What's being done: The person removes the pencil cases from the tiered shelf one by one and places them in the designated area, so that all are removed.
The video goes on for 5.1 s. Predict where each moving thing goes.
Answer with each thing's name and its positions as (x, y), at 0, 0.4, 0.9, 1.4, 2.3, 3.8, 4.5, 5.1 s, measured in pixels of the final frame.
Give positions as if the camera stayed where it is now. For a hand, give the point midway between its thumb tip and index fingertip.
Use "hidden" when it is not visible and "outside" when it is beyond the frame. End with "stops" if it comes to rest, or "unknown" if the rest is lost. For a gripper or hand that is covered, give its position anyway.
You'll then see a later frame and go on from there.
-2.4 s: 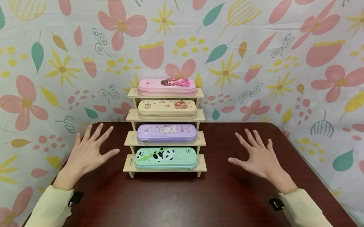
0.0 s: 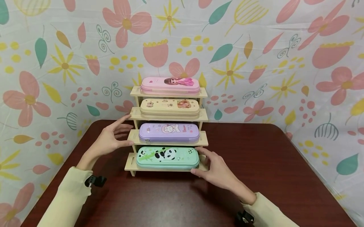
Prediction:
mint green panda pencil case: (168, 157) (167, 158) (169, 158) (170, 159) (173, 161) (214, 151) (250, 134) (249, 137)
right hand: (198, 159) (196, 160) (196, 160) (196, 160) (199, 161) (243, 150) (279, 136) (273, 137)

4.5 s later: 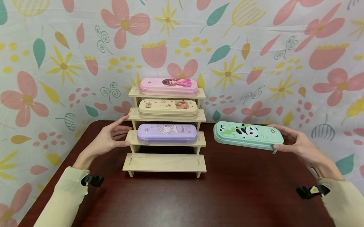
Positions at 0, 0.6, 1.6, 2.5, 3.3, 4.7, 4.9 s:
mint green panda pencil case: (248, 135) (246, 137) (240, 141) (242, 141) (241, 139) stops
right hand: (276, 136) (271, 137) (264, 140) (264, 140) (262, 137) (265, 136) (262, 135)

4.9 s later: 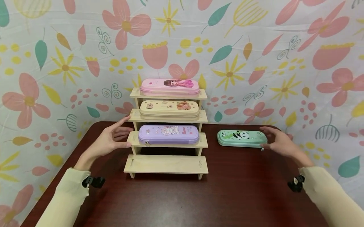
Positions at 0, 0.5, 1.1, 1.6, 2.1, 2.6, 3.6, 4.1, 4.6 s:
right hand: (265, 137) (249, 141) (226, 141) (210, 138) (200, 135) (199, 137) stops

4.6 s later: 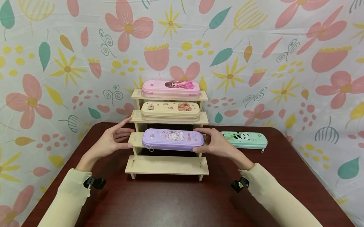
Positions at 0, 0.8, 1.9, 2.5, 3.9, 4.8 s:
purple cartoon pencil case: (173, 139) (175, 138) (191, 141) (205, 141) (253, 146) (253, 157)
right hand: (199, 140) (200, 138) (217, 140) (232, 140) (281, 148) (279, 158)

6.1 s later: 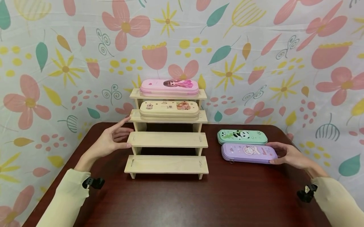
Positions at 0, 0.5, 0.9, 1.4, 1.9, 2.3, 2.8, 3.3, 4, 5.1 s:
purple cartoon pencil case: (249, 153) (249, 154) (249, 153) (250, 153) (249, 154) (240, 154) stops
right hand: (273, 153) (273, 152) (273, 152) (273, 152) (273, 152) (275, 151) (267, 138) (234, 123) (207, 111) (196, 110)

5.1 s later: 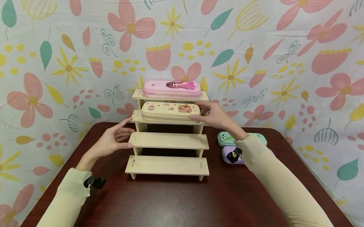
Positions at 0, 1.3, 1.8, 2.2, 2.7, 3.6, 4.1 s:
cream cartoon pencil case: (171, 110) (173, 112) (173, 113) (173, 113) (175, 113) (185, 117) (194, 124)
right hand: (198, 111) (200, 113) (199, 113) (197, 113) (199, 114) (211, 116) (221, 124)

